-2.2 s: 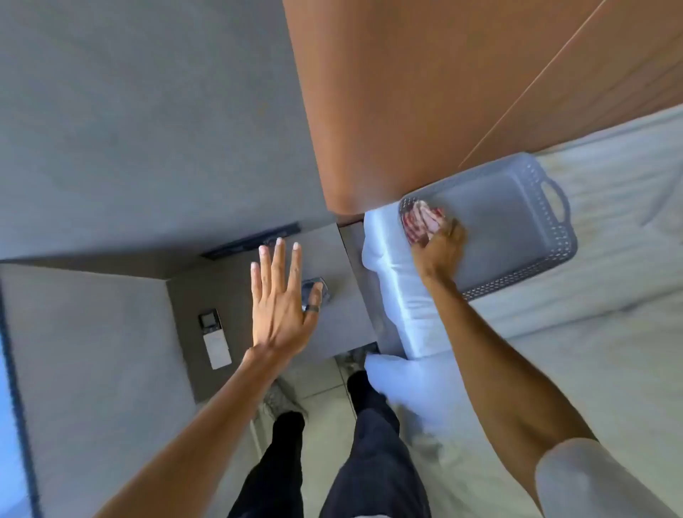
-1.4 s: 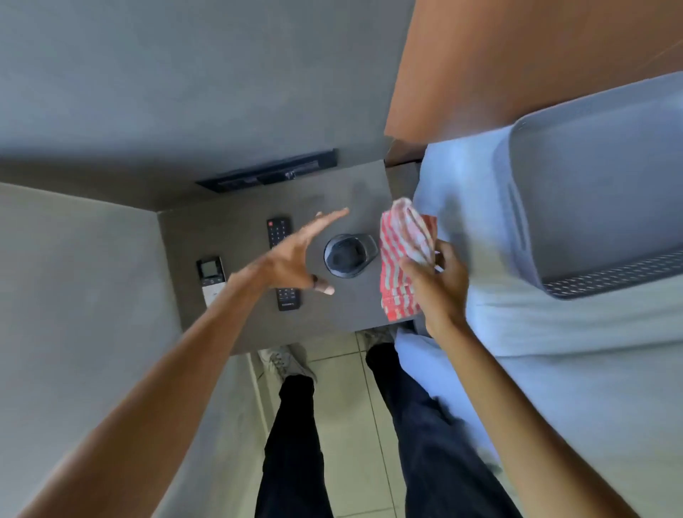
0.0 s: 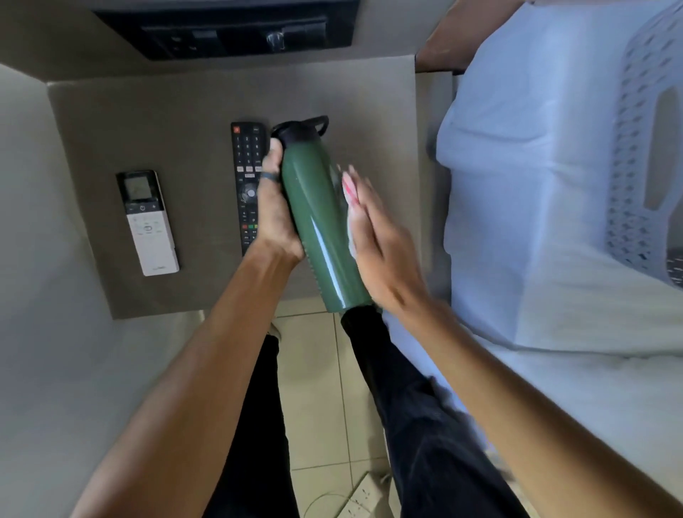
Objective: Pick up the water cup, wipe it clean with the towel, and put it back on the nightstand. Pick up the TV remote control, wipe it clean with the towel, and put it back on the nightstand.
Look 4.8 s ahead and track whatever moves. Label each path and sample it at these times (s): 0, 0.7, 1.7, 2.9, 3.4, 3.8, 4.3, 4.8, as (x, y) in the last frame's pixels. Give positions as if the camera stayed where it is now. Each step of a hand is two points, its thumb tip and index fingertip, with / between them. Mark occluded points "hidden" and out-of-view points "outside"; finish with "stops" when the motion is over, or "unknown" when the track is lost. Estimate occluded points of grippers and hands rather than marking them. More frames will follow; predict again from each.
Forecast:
red and white striped towel: (350, 198) (317, 229) (354, 295) (204, 227) (162, 226) (210, 235) (251, 243) (228, 216)
green water bottle with black lid: (323, 219) (317, 215) (380, 164) (373, 170) stops
black TV remote: (249, 189) (249, 189) (249, 189) (241, 191) (213, 190) (220, 231) (223, 233) (242, 218)
left hand: (292, 142)/(341, 167) (295, 150)/(336, 186) (403, 210)/(374, 120) (252, 272)/(242, 249) (237, 274)/(225, 252) (233, 295)/(220, 264) (244, 297)/(228, 263) (254, 288)/(248, 250)
right hand: (352, 206)/(348, 166) (323, 272)/(304, 229) (374, 259)/(327, 273) (214, 264)/(208, 221) (195, 233)/(175, 221) (245, 241)/(204, 230) (282, 263)/(243, 231) (250, 238)/(220, 210)

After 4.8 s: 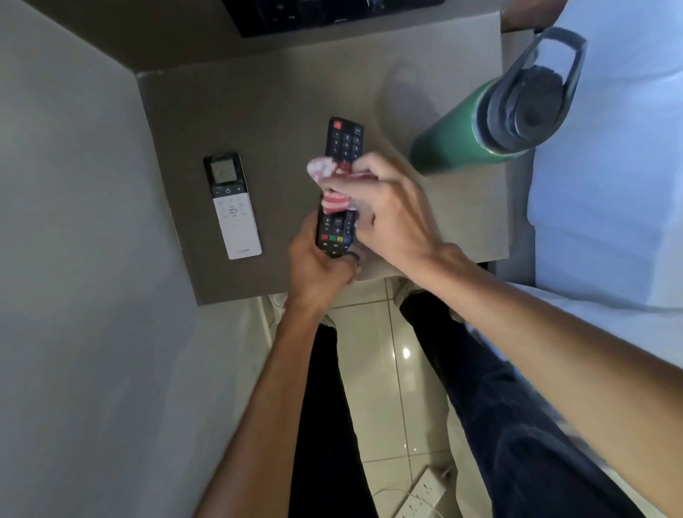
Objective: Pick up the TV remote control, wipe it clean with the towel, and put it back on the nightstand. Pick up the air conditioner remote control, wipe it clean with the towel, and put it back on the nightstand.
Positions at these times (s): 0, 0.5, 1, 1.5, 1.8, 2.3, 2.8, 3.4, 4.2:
red and white striped towel: (333, 184) (321, 165) (417, 236) (390, 203) (343, 187) (188, 140) (167, 131) (280, 138) (271, 247)
black TV remote: (339, 188) (324, 167) (347, 154) (337, 156) stops
white air conditioner remote: (233, 206) (233, 206) (233, 206) (233, 206) (222, 197) (239, 200) (214, 204) (226, 199) (197, 181)
left hand: (354, 260)/(349, 220) (338, 245)/(330, 202) (374, 190)/(333, 168) (307, 204)/(246, 191) (250, 214)/(211, 220) (279, 224)/(241, 199) (258, 244)/(221, 202) (267, 246)/(226, 195) (242, 196)/(186, 185)
right hand: (353, 206)/(326, 178) (339, 200)/(321, 173) (407, 236)/(377, 216) (386, 215)/(371, 188) (333, 203)/(330, 155) (235, 183)/(187, 120) (175, 161)/(163, 151) (271, 54)/(250, 92) (252, 211)/(266, 189)

